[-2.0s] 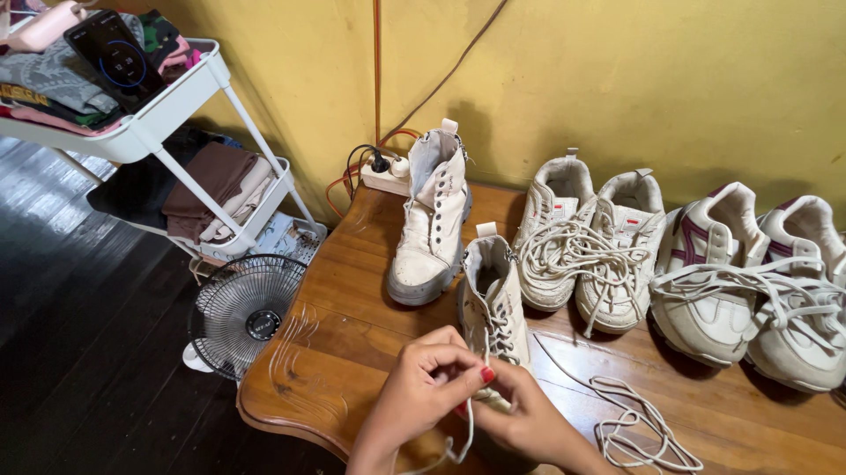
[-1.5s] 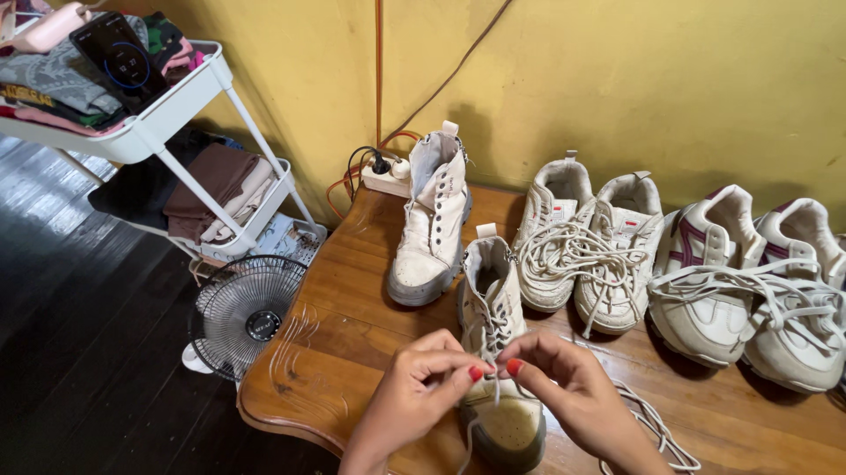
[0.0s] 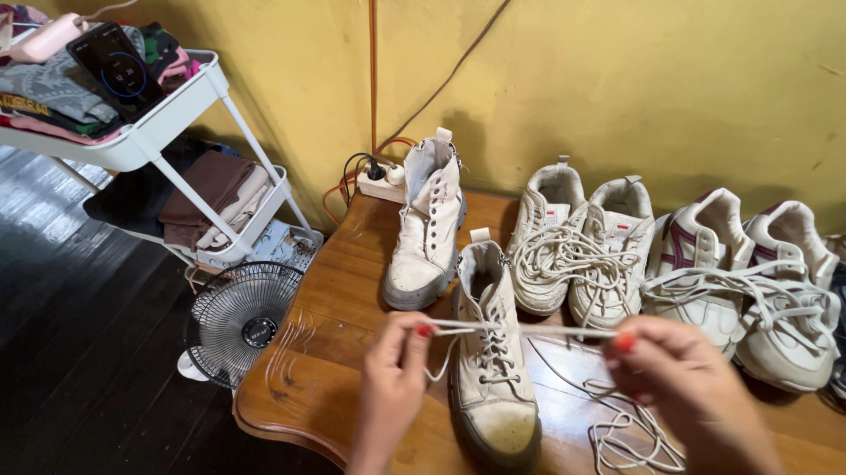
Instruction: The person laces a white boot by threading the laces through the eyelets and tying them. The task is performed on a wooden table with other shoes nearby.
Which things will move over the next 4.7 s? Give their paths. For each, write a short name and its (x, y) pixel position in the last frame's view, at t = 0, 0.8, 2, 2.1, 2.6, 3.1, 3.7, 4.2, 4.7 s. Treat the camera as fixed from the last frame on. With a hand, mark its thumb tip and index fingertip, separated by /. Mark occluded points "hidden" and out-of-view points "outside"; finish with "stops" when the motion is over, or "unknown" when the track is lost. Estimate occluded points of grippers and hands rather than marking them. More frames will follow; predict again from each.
white shoelace: (492, 332) (501, 336) (496, 326) (497, 328) (507, 336) (506, 335) (515, 324) (555, 316) (551, 319)
left hand: (429, 331)/(439, 328) (504, 364)/(523, 332) (486, 336)/(487, 323) (487, 335)/(486, 323) (496, 334)/(493, 327) (495, 334)/(494, 318) (455, 323)/(455, 307) (453, 327)/(455, 305) (475, 328)/(467, 307)
right hand: (628, 342)/(615, 364) (527, 353)/(538, 344) (498, 330)/(514, 312) (504, 331)/(518, 313) (520, 332)/(525, 313) (516, 330)/(515, 318) (656, 284)/(644, 284) outside (840, 342)/(835, 329)

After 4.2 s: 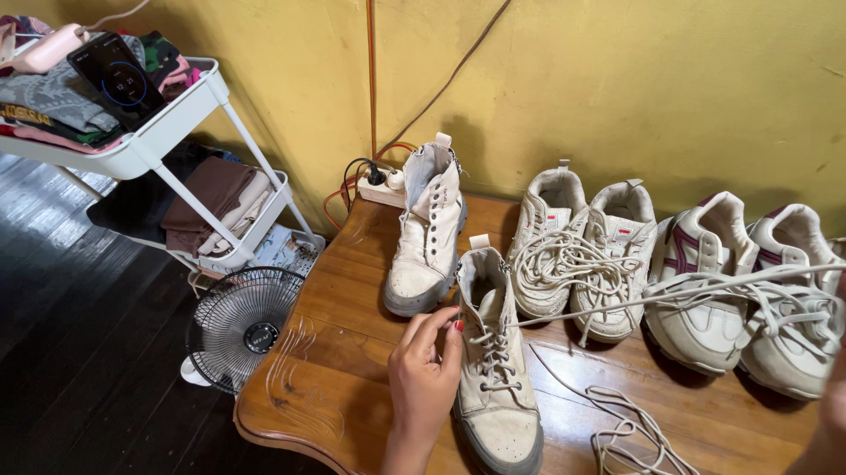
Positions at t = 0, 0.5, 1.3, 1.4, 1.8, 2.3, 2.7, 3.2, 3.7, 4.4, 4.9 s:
white shoelace: (555, 318) (551, 321) (484, 330) (483, 331) (472, 329) (437, 325) (478, 342) (453, 325) (482, 336) (457, 324) (426, 335)
left hand: (453, 330)/(455, 309) (475, 331)/(468, 310) (472, 337)/(458, 312) (473, 338)/(458, 313) (465, 335)/(459, 319) (346, 321)/(339, 317) (447, 330)/(444, 312) (426, 323)/(425, 317) (441, 330)/(431, 309) (416, 321)/(416, 313) (364, 371)/(339, 329)
right hand: outside (840, 341)/(835, 327) (494, 340)/(494, 325) (493, 342)/(492, 326) (486, 337)/(480, 316) (495, 345)/(496, 320) (494, 348)/(495, 320) (494, 353)/(495, 316) (502, 343)/(509, 317) (497, 346)/(508, 323) (518, 345)/(518, 334)

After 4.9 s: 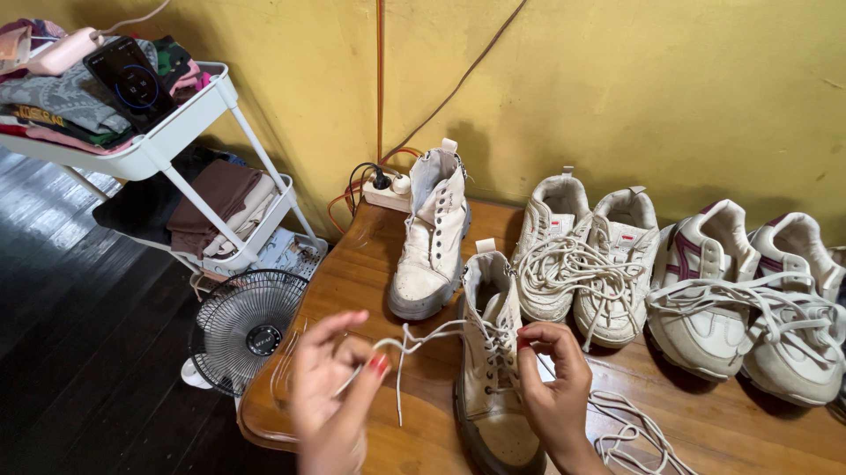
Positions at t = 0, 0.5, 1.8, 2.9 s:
white high-top boot: (496, 367) (499, 366) (500, 366) (513, 365)
white shoelace: (432, 335) (446, 351) (494, 328) (515, 335)
left hand: (371, 369)/(347, 327) (342, 440)/(347, 421) (490, 337)/(488, 320) (508, 332)/(508, 314)
right hand: (523, 348)/(523, 336) (527, 343)/(527, 333) (497, 332)/(513, 317) (527, 327)/(521, 313)

